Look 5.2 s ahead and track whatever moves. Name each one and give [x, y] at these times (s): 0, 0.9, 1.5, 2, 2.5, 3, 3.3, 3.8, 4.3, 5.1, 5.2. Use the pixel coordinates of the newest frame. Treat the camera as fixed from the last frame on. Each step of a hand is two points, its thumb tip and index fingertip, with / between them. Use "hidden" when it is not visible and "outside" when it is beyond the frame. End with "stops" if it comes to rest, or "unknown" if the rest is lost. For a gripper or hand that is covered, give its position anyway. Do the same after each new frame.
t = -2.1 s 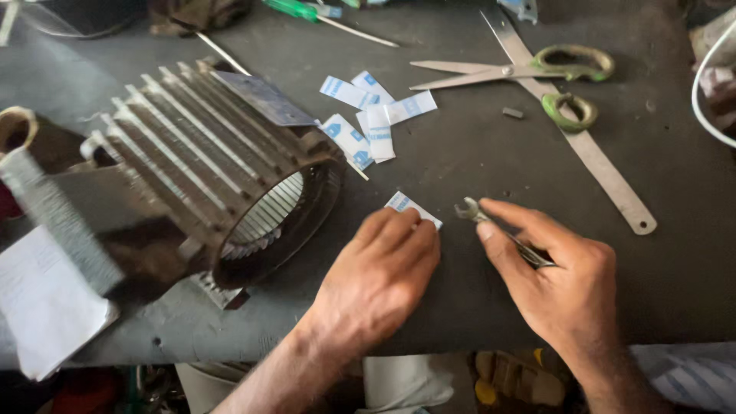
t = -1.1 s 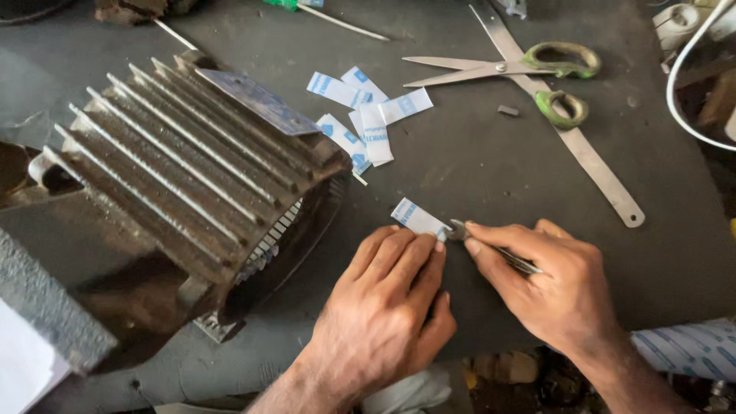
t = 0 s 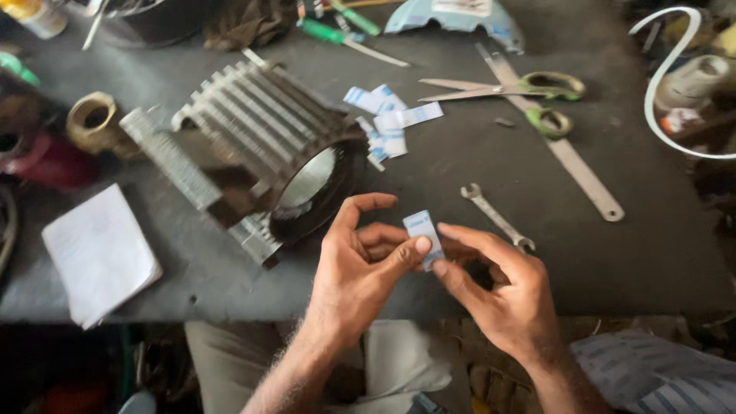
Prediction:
finned metal motor housing: [253, 155] [253, 155] [253, 155] [253, 155] [253, 155] [282, 153] [281, 152] stops
white and blue insulation strip: [423, 239] [371, 283] [366, 304] [352, 301] [318, 208] [326, 198] [328, 198] [342, 210] [342, 210] [335, 220] [327, 210]
left hand: [419, 240]/[403, 210] [365, 304]/[363, 280] [344, 319]/[347, 306] [339, 312]/[337, 297] [218, 50]/[213, 43] [276, 73]/[259, 68] stops
right hand: [441, 270]/[442, 232] [386, 300]/[381, 272] [365, 326]/[355, 290] [357, 316]/[350, 288] [321, 216]/[325, 201] [323, 203]/[325, 190] [323, 205]/[328, 186] [320, 204]/[331, 195] [318, 199]/[328, 196] [316, 215]/[322, 196] [314, 209]/[322, 194]

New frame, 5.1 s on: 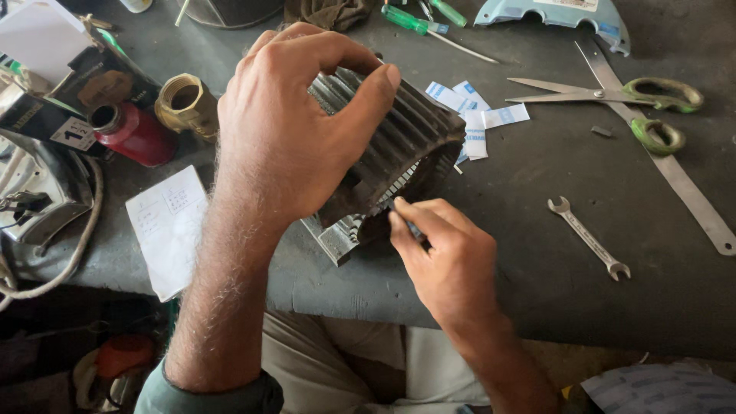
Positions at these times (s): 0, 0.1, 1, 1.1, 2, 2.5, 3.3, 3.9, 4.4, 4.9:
finned metal motor housing: [368, 152] [367, 150] [361, 151] [362, 151] [370, 148] [372, 139] [378, 137] [378, 145] [357, 151] [351, 152]
white and blue insulation strip: [408, 225] [402, 215] [394, 211] [392, 207] [393, 205] [389, 205] [391, 202] [393, 201] hidden hidden
left hand: [389, 74]/[369, 67] [390, 76]/[369, 67] [381, 76]/[365, 71] [385, 75]/[368, 70] [385, 80]/[366, 75] [395, 83]/[380, 74] [387, 89]/[374, 83] [358, 73]/[353, 63] [296, 51]/[332, 109] [299, 87]/[323, 99]
right hand: [389, 218]/[398, 199] [387, 212]/[397, 196] [385, 221]/[397, 209] [388, 228]/[403, 216] [391, 218]/[404, 202] [393, 210]/[400, 200] [393, 208]/[402, 197] [399, 208]/[403, 198] [412, 208]/[415, 193] [409, 204]/[418, 191]

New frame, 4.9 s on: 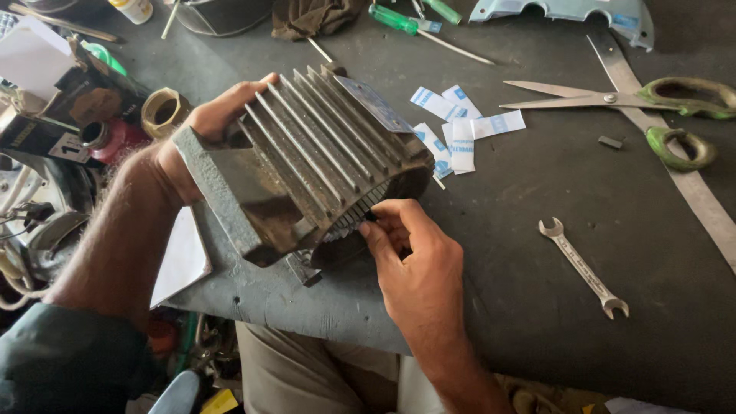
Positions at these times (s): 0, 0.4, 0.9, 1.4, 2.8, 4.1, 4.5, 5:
finned metal motor housing: [316, 167] [316, 168] [290, 172] [299, 165] stops
white and blue insulation strip: [462, 146] [462, 146] [462, 146] [462, 146] [442, 229] [460, 250] [461, 250] [454, 245]
left hand: [254, 105]/[285, 114] [241, 81]/[284, 118] [275, 233]/[122, 140] [240, 200]/[164, 78] [419, 266]/[416, 231] [418, 270]/[433, 260] stops
right hand: [363, 226]/[374, 212] [362, 227]/[369, 214] [358, 243]/[362, 218] [454, 216]/[460, 199] [490, 274]/[473, 247] [443, 267]/[437, 262] [443, 271]/[436, 265] [444, 263]/[435, 256]

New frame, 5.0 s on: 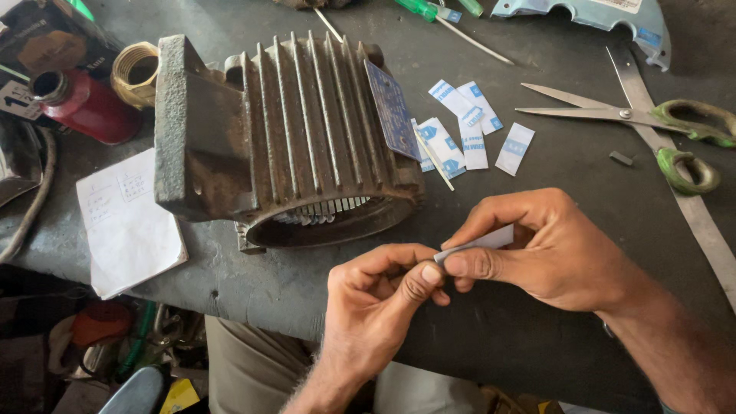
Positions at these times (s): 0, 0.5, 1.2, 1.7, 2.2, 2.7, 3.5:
white and blue insulation strip: [475, 245] [464, 253] [444, 266] [447, 282] [456, 247] [469, 234] [478, 253]
left hand: [436, 270]/[449, 260] [431, 260]/[433, 260] [431, 269]/[427, 255] [433, 271]/[431, 257] [438, 269]/[429, 241] [430, 264]/[440, 248] [433, 273]/[441, 258]
right hand: [463, 264]/[451, 255] [449, 275]/[439, 267] [456, 274]/[446, 258] [454, 267]/[446, 252] [468, 249]/[467, 236] [468, 256]/[466, 229] [466, 270]/[463, 253]

